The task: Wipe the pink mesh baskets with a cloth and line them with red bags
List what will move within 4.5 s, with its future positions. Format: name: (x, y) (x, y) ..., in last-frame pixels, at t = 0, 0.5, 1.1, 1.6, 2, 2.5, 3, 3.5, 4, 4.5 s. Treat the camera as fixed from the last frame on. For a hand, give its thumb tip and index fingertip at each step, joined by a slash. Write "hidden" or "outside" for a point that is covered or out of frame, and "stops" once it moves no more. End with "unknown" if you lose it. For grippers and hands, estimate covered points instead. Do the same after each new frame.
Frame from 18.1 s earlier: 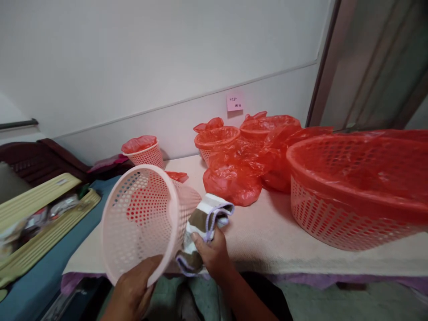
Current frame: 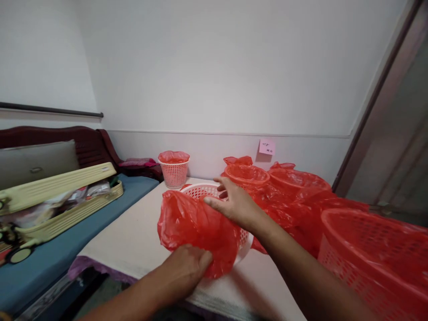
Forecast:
light pink mesh basket: (213, 227) (224, 248) (217, 262) (210, 248) (213, 249) (212, 243) (204, 257) (197, 248) (201, 255) (217, 251)
red plastic bag: (197, 230) (197, 225) (203, 225) (208, 218) (212, 227) (209, 218) (206, 224) stops
left hand: (200, 265)/(204, 269) (197, 287)/(207, 287) (204, 288)/(209, 284) (212, 241)/(212, 243) (210, 223)/(209, 215) (206, 262)/(204, 252) (189, 256)/(196, 254) (189, 261)/(199, 254) (188, 265)/(198, 258) (191, 261)/(198, 255)
right hand: (206, 197)/(213, 180) (248, 187)/(243, 185) (219, 241)/(215, 241) (221, 255)/(216, 258) (217, 266)/(220, 275) (230, 268)/(225, 262) (230, 258)/(230, 266) (223, 261)/(224, 267) (224, 263)/(226, 270) (227, 261)/(226, 267)

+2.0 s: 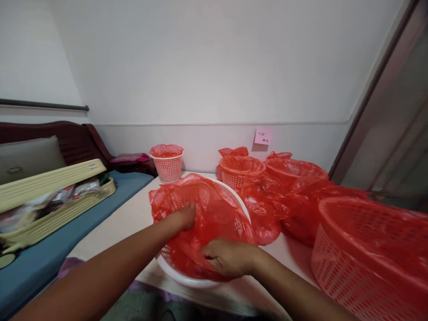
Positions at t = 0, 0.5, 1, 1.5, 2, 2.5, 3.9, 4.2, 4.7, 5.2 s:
light pink mesh basket: (201, 250) (199, 244) (193, 259) (190, 252) (194, 258) (201, 254) (198, 247) (194, 249) stops
red plastic bag: (203, 223) (198, 215) (195, 221) (192, 220) (192, 223) (194, 222) (195, 216) stops
left hand: (202, 218)/(201, 210) (193, 264)/(192, 253) (175, 258)/(183, 255) (175, 263)/(186, 255) (174, 267)/(186, 259) (178, 263)/(186, 255) (175, 254)/(183, 238) (166, 248)/(174, 234) (160, 247)/(172, 233) (163, 245)/(172, 243)
right hand: (206, 267)/(209, 276) (220, 268)/(215, 261) (221, 257)/(220, 266) (212, 261)/(214, 267) (214, 263)/(216, 271) (217, 260)/(217, 266) (232, 257)/(216, 245) (237, 257)/(222, 244) (233, 254)/(223, 246) (237, 254)/(227, 252)

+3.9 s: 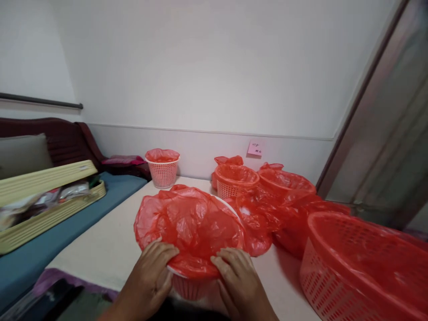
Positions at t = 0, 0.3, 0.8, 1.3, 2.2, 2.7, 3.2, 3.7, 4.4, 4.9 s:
left hand: (168, 269)/(178, 253) (159, 264)/(169, 249) (153, 262)/(167, 248) (157, 261)/(166, 258) (154, 261)/(164, 254) (183, 275)/(188, 250) (180, 260)/(175, 263) (170, 264)/(178, 263) (159, 271)/(169, 266) (153, 281)/(163, 273)
right hand: (227, 275)/(212, 261) (231, 274)/(218, 261) (228, 272)/(218, 263) (232, 272)/(222, 270) (228, 274)/(219, 272) (222, 279)/(214, 255) (218, 262)/(214, 267) (228, 261)/(221, 263) (236, 271)/(226, 268) (240, 263)/(235, 263)

